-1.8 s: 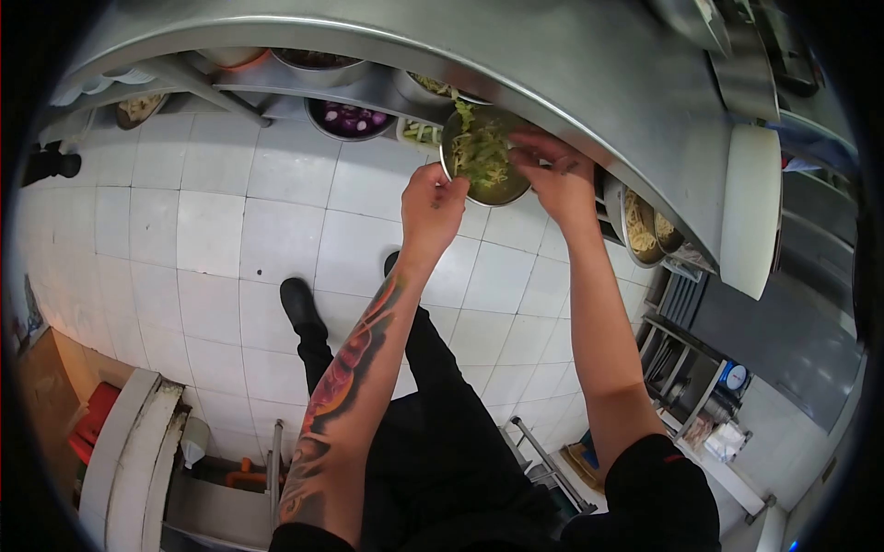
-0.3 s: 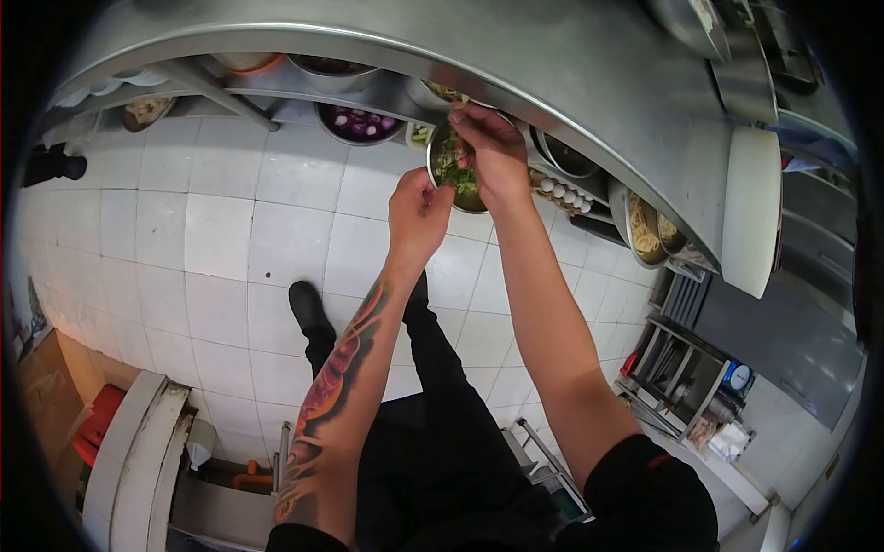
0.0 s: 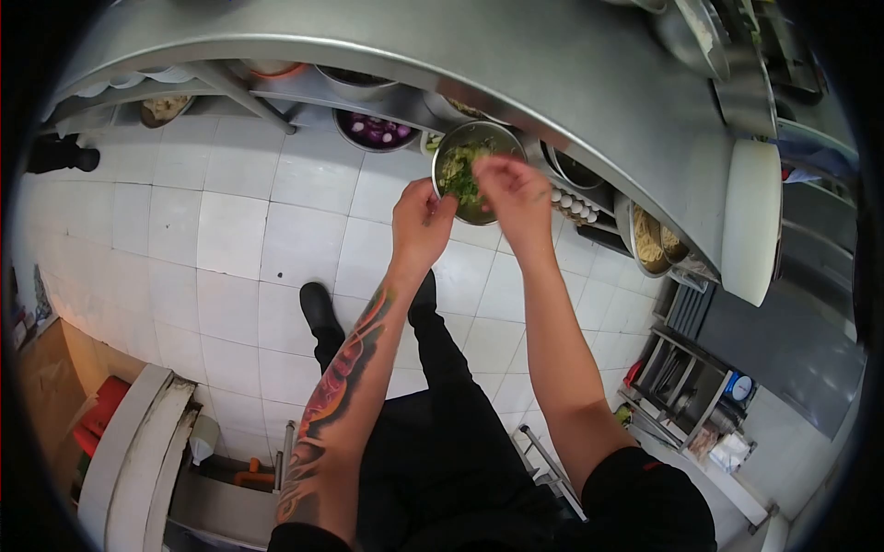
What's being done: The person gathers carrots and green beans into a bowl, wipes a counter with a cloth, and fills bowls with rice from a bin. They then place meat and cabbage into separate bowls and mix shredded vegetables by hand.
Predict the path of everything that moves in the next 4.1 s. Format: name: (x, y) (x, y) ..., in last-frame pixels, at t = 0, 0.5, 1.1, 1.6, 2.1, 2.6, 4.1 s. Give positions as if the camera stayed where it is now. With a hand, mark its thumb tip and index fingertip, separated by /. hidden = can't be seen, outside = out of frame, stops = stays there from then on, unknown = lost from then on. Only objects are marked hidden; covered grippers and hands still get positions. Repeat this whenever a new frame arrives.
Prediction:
small steel bowl of shredded greens: (477, 171) (520, 295) (677, 152) (660, 94) stops
left hand: (450, 196)/(446, 194) (439, 297)/(437, 289) (273, 311)/(287, 278) (112, 337)/(122, 341) (116, 280)/(111, 268) (147, 64)/(148, 65) (168, 265)/(151, 259)
right hand: (488, 162)/(486, 162) (541, 278)/(533, 263) (665, 178)/(656, 164) (668, 145)/(626, 145) (516, 267)/(521, 264) (170, 160)/(179, 149) (746, 27)/(751, 19)

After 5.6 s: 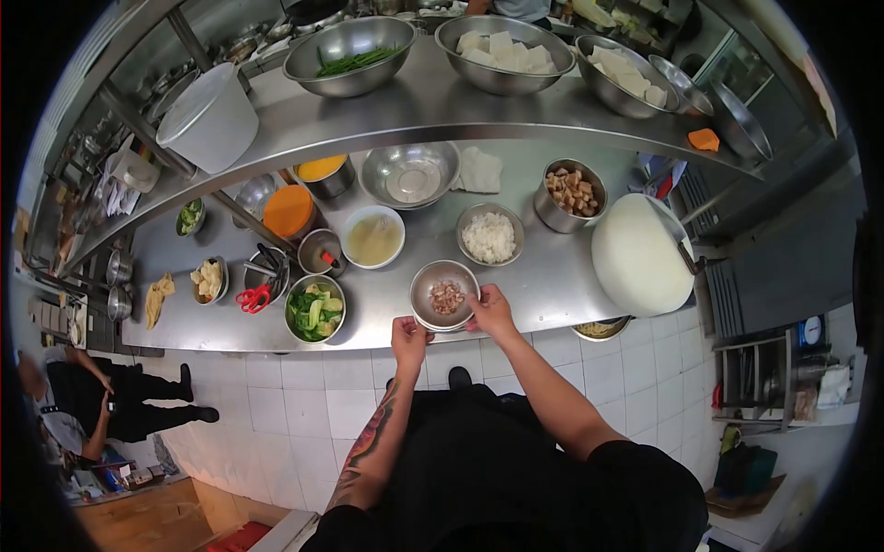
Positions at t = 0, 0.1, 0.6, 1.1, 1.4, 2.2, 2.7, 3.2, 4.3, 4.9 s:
small steel bowl of chopped meat: (445, 294) (457, 275) stops
white square dish: (442, 326) (454, 305) stops
white square dish: hidden hidden hidden hidden hidden hidden hidden hidden (298, 401) (420, 300)
left hand: (422, 320)/(414, 317) (426, 317)/(418, 313) (436, 303)/(433, 299) (376, 372)/(372, 365) (341, 444)/(333, 435) (383, 495)/(375, 492) (315, 409)/(309, 404) (305, 323)/(297, 321) (293, 415)/(289, 416) (396, 315)/(392, 315)
right hand: (472, 290)/(479, 287) (488, 277)/(492, 278) (500, 215)/(507, 208) (438, 174)/(446, 169) (524, 214)/(528, 206) (514, 258)/(507, 259) (408, 409)/(410, 403) (447, 436)/(451, 431) (456, 291)/(434, 291) (508, 292)/(487, 296)

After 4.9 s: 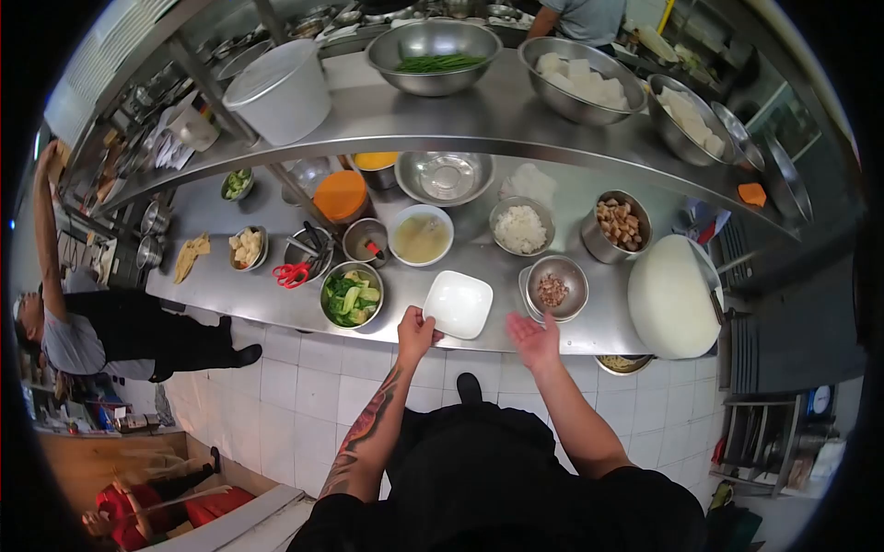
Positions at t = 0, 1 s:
left hand: (431, 315)/(426, 315) (391, 357)/(387, 347)
right hand: (543, 312)/(522, 312) (631, 222)/(626, 217)

